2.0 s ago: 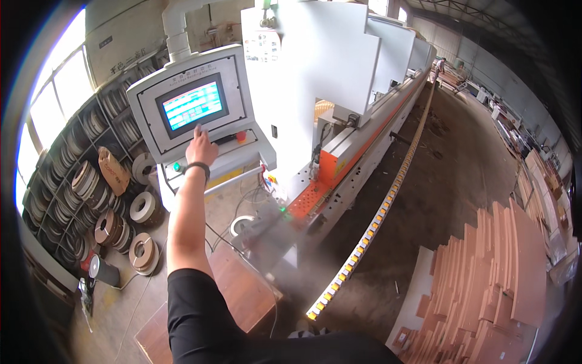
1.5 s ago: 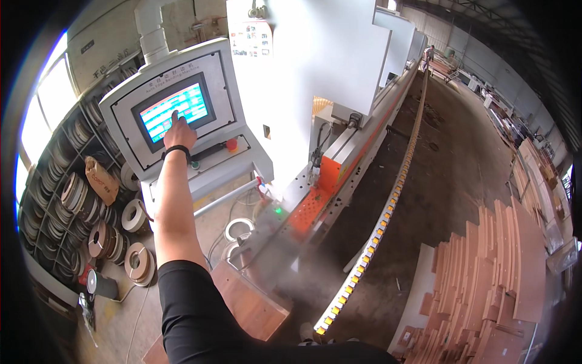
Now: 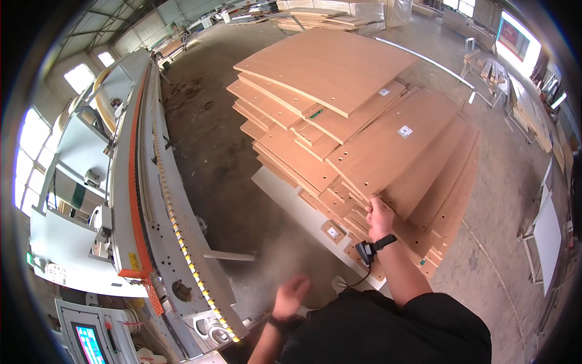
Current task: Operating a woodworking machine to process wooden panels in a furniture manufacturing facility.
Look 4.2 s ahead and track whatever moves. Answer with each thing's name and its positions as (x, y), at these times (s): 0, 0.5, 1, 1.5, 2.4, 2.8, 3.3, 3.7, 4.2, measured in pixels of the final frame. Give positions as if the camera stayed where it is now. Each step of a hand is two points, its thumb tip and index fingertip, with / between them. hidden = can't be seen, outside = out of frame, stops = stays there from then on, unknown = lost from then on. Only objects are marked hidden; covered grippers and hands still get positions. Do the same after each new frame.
long medium-width wooden panel: (396, 146) (364, 200) (275, 291) (219, 344) (188, 345) (185, 326) (136, 214) stops
wide wooden panel: (429, 168) (429, 168) (429, 168) (429, 168) (429, 168) (429, 168) (429, 168) (429, 168) (405, 152)
left hand: (306, 281)/(308, 279) (301, 269)/(302, 261) (247, 358)/(248, 351) outside outside outside (252, 352)/(254, 349) (280, 338)/(280, 335) (310, 327)/(309, 324)
right hand: (371, 194)/(370, 200) (353, 249)/(349, 255) (324, 256)/(319, 249) (224, 313)/(225, 311) (192, 318)/(199, 315) (180, 296)/(187, 293) (232, 265)/(232, 266) (356, 245)/(354, 249) (406, 209)/(396, 212)

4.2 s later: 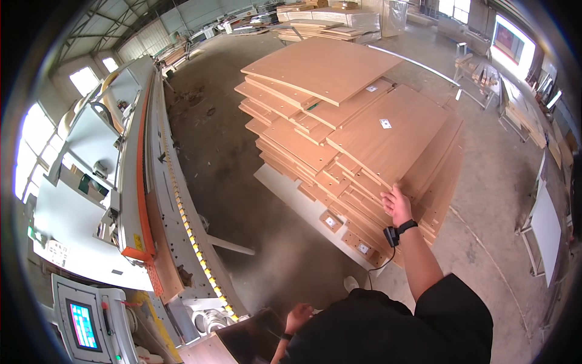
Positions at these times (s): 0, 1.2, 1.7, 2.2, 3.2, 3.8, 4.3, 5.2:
wide wooden panel: (389, 133) (345, 212) (278, 264) (226, 319) (172, 317) (160, 308) (150, 302) (170, 185)
left hand: (309, 305)/(309, 304) (297, 294)/(298, 285) (268, 352)/(265, 342) outside (262, 356)/(264, 356) (258, 350)/(255, 350) (238, 328)/(233, 327) (276, 312)/(277, 310)
right hand: (395, 183)/(386, 189) (404, 205)/(394, 205) (340, 239)/(332, 237) (254, 276)/(251, 274) (215, 291)/(217, 291) (209, 280)/(210, 282) (206, 266)/(205, 269) (383, 188)/(380, 191)

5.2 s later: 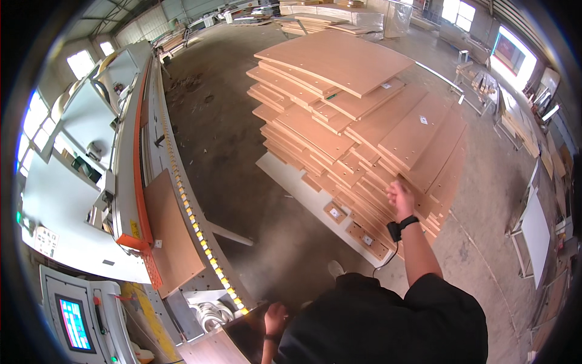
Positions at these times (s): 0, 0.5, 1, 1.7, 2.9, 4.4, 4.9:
long narrow wooden panel: (416, 130) (415, 130) (384, 165) (302, 233) (175, 345) (157, 302) (169, 280)
left hand: (283, 304)/(283, 302) (296, 297)/(294, 297) (324, 229)/(327, 229) (248, 315)/(250, 309) (223, 336)/(212, 334) (182, 284)/(177, 278) (214, 316)/(203, 313)
right hand: (396, 180)/(392, 183) (401, 162)/(405, 160) (358, 233)/(354, 229) (343, 213)/(339, 212) (266, 246)/(263, 246) (369, 269)/(369, 267) (418, 218)/(413, 220)

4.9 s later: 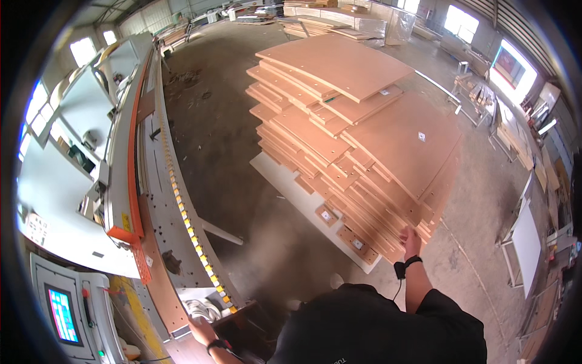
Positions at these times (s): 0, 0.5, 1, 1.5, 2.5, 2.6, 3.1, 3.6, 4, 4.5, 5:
long narrow wooden panel: (160, 278) (191, 223) (191, 223) hidden hidden hidden hidden hidden hidden hidden hidden
large grooved wooden panel: (407, 144) (408, 141) (416, 141) (425, 155) (382, 209) (366, 217) (278, 284) (233, 337) (207, 333) (180, 308) (166, 280)
left hand: (202, 316)/(191, 312) (273, 294)/(269, 289) (302, 295)/(298, 291) (322, 274)/(317, 271) (278, 288)/(284, 285) (266, 298)/(272, 296) (251, 359)/(258, 355) outside outside (289, 359)/(293, 358) (264, 332)/(268, 331)
right hand: (407, 225)/(403, 227) (413, 193)/(409, 195) (413, 196)/(409, 199) (427, 220)/(422, 224) (423, 229)/(412, 226) (414, 233)/(403, 231) (356, 247)/(344, 249) (281, 260)/(279, 263) (253, 274)/(261, 273) (230, 263)/(240, 263) (214, 233)/(221, 236)

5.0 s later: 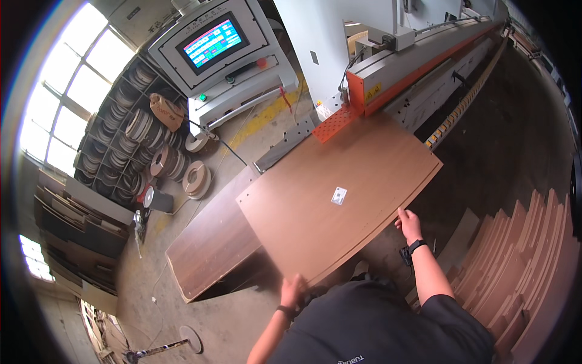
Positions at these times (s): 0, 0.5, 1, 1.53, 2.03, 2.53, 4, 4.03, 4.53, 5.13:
large grooved wooden panel: (336, 194) (446, 86) stops
narrow grooved wooden strip: outside outside outside outside outside outside (372, 279) (363, 278) (291, 196) (287, 169)
left hand: (298, 273)/(298, 275) (314, 272)/(313, 267) (310, 275)/(312, 272) (323, 288)/(325, 286) (319, 299)/(323, 297) (397, 337)/(399, 334) (331, 283)/(345, 274) (325, 279)/(339, 269) (271, 224)/(271, 207) (293, 177)/(294, 172)
right hand: (398, 206)/(396, 215) (427, 251)/(420, 250) (414, 359)/(411, 355) outside outside outside (384, 300)/(383, 296) (380, 298)/(379, 293) unknown

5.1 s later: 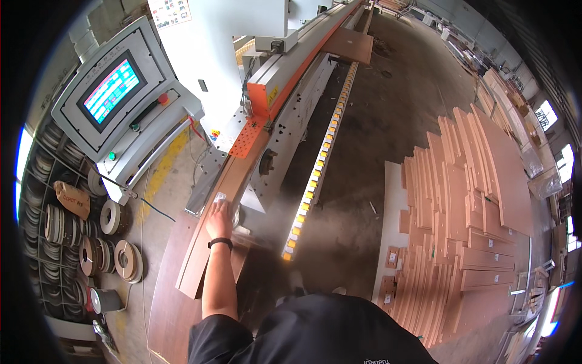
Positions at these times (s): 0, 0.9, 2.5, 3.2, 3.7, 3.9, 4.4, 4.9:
narrow grooved wooden strip: (221, 198) (233, 175) hidden hidden hidden hidden hidden hidden
narrow grooved wooden strip: (488, 278) (488, 278) (432, 278) (366, 252) (245, 225) (225, 217) (222, 196) (222, 190)
left hand: (228, 205)/(226, 200) (237, 185)/(236, 172) (378, 285)/(385, 276) (326, 281)/(327, 263) (234, 261)/(225, 249) (222, 246)/(214, 232) (227, 205)/(222, 199) (226, 201)/(221, 194)

